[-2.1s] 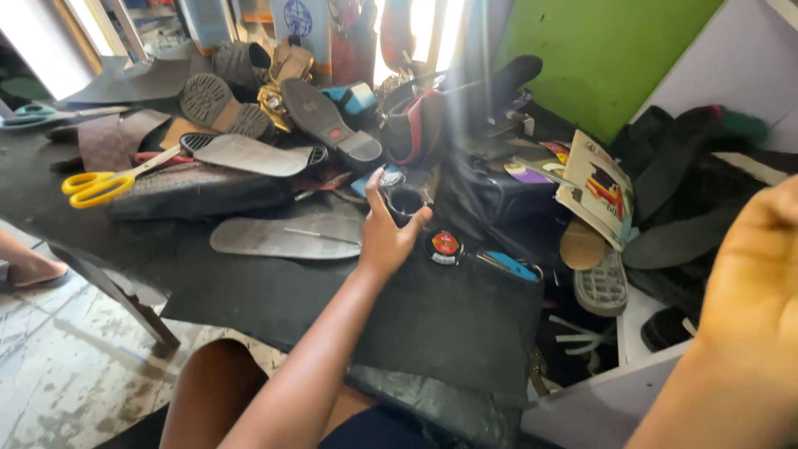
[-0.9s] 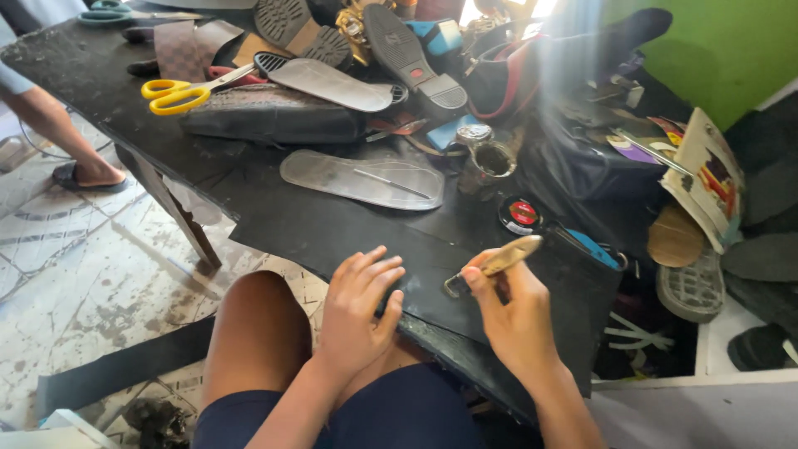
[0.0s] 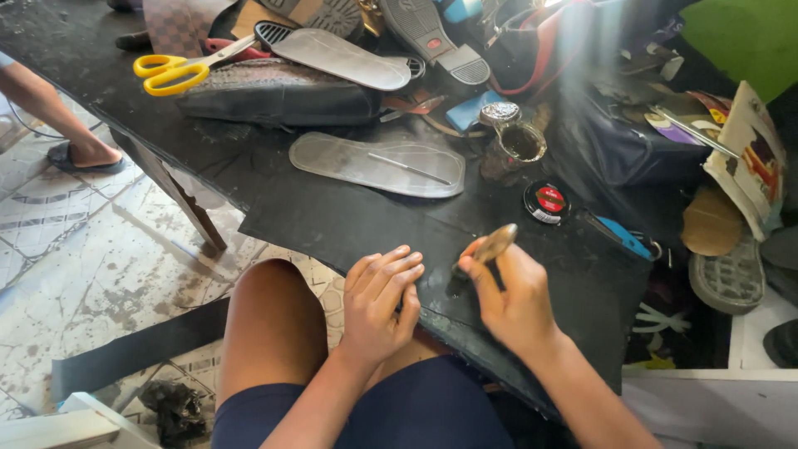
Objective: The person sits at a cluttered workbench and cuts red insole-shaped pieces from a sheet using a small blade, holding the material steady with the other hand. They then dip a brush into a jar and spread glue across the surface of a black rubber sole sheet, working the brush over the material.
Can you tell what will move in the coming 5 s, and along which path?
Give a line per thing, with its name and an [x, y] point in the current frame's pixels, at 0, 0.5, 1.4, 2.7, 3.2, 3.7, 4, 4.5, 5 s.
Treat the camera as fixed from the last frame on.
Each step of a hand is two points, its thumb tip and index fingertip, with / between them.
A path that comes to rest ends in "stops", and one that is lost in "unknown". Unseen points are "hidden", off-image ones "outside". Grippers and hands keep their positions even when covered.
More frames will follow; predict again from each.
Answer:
wooden-handled glue brush: [486, 252] [476, 251] [471, 237] [480, 266] [479, 244] [472, 284] [471, 275] [480, 280] [467, 263]
right hand: [464, 267]/[468, 263] [455, 264]/[458, 260] [447, 255]/[456, 250] [458, 269]/[471, 265] [452, 258]/[463, 255] [461, 297]/[457, 285] [460, 293]/[460, 284] [465, 298]/[466, 285] [452, 281]/[451, 269]

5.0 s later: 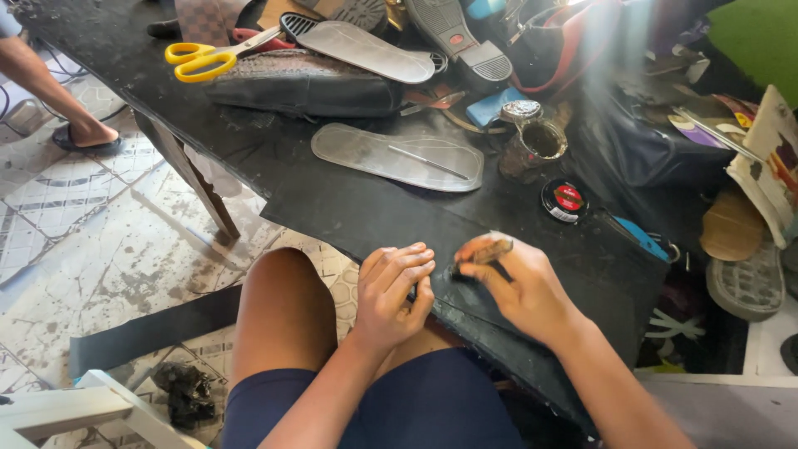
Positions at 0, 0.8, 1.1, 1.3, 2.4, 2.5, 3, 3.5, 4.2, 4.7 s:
wooden-handled glue brush: [483, 256] [493, 239] [477, 261] [473, 262] [472, 277] [474, 275] [494, 295] [490, 296] [533, 299] [510, 271]
right hand: [467, 273]/[466, 261] [471, 259]/[475, 249] [461, 276]/[464, 266] [459, 274]/[462, 264] [462, 294]/[465, 286] [462, 293]/[467, 286] [476, 308]/[476, 299] [475, 311]/[477, 301] [508, 308]/[512, 299] [487, 272]/[503, 274]

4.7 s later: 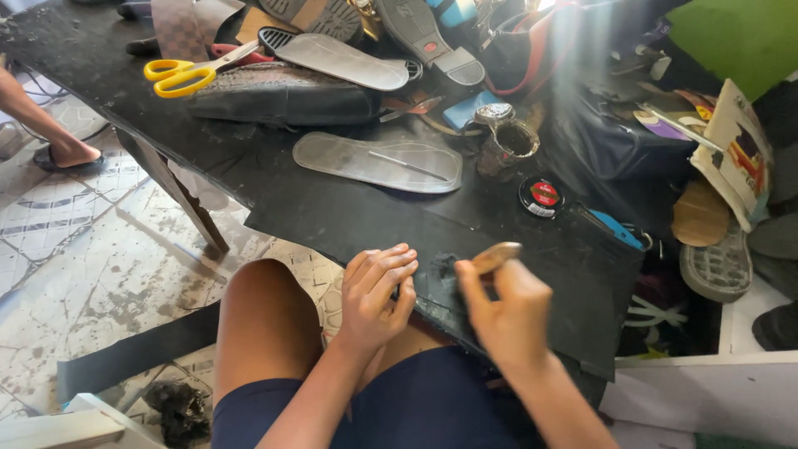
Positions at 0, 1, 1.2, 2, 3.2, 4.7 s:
wooden-handled glue brush: [486, 262] [498, 242] [462, 271] [465, 239] [663, 106] [549, 124]
left hand: [405, 274]/[412, 263] [404, 273]/[410, 263] [405, 273]/[411, 263] [406, 275]/[411, 264] [405, 273]/[412, 261] [516, 165]/[508, 114]
right hand: [465, 264]/[480, 265] [466, 248]/[480, 247] [451, 268]/[465, 265] [448, 242]/[462, 241] [614, 104]/[615, 115] [533, 121]/[552, 114]

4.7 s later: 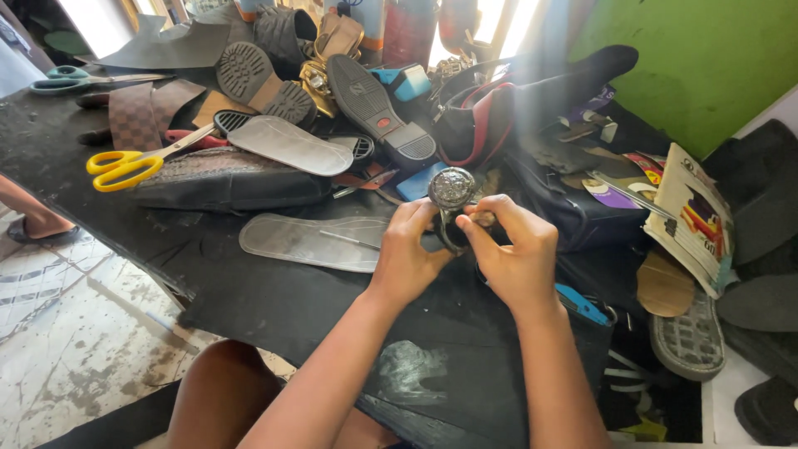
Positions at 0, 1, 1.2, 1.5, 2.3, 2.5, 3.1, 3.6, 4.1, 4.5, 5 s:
wooden-handled glue brush: [479, 218] [518, 213] [531, 212] [498, 229] [722, 304] [544, 364] [573, 387] [531, 392] [467, 375] [444, 373] [478, 354]
left hand: [458, 250]/[445, 202] [449, 246]/[440, 198] [444, 247]/[440, 199] [447, 245]/[435, 198] [434, 262]/[417, 227] [361, 332]/[357, 311] [347, 379]/[343, 367] [354, 379]/[344, 369] [354, 376]/[344, 367] stops
right hand: [463, 215]/[481, 209] [513, 196]/[535, 199] [537, 187]/[559, 190] [519, 194]/[526, 205] [780, 302]/[747, 305] [542, 358]/[542, 350] [533, 379]/[549, 379] [498, 386]/[510, 386] [448, 376]/[457, 375] [426, 372]/[435, 372] [451, 352]/[465, 353]

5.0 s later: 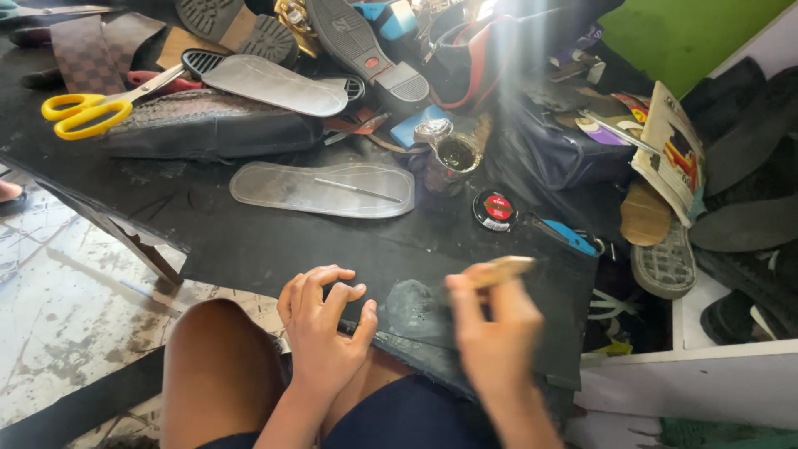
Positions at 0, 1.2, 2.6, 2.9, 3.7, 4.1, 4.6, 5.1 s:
wooden-handled glue brush: [489, 276] [500, 264] [443, 252] [453, 254] [421, 258] [472, 261] [557, 275] [544, 295]
right hand: [463, 276]/[476, 276] [464, 269]/[477, 266] [426, 261]/[439, 262] [429, 260]/[443, 263] [406, 265]/[422, 266] [451, 269]/[465, 271] [519, 279]/[534, 276] [507, 295]/[520, 293]

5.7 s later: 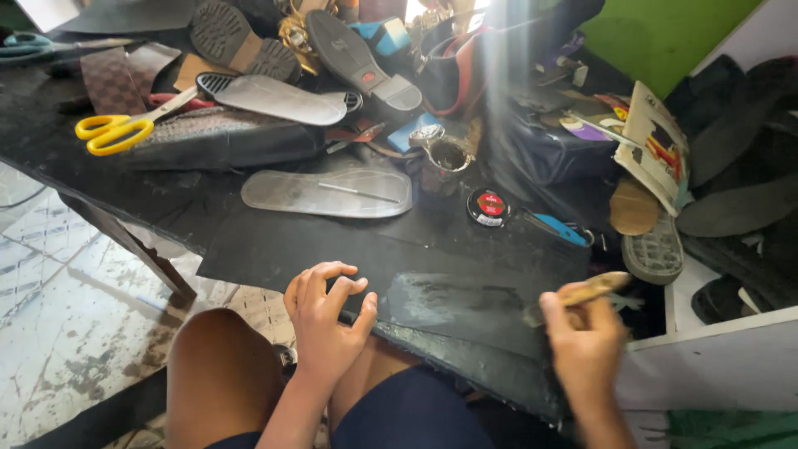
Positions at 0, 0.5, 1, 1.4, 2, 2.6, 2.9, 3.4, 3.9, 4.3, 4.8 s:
wooden-handled glue brush: [576, 296] [605, 126] [537, 137] [485, 150] [470, 163] [481, 156] [540, 137] [469, 164] [462, 166] [472, 158] [471, 157]
left hand: [371, 299]/[362, 291] [414, 215]/[396, 210] [448, 192]/[420, 145] [449, 194]/[431, 150] [447, 194]/[439, 146] [445, 193]/[436, 147] [441, 192]/[433, 148] stops
right hand: [552, 295]/[563, 294] [588, 123]/[611, 113] [545, 128]/[551, 124] [474, 150]/[484, 142] [460, 164]/[468, 156] [472, 156]/[480, 150] [550, 135]/[561, 132] [464, 166]/[470, 152] [456, 171]/[462, 155] [462, 159]/[470, 149] [462, 154]/[471, 150]

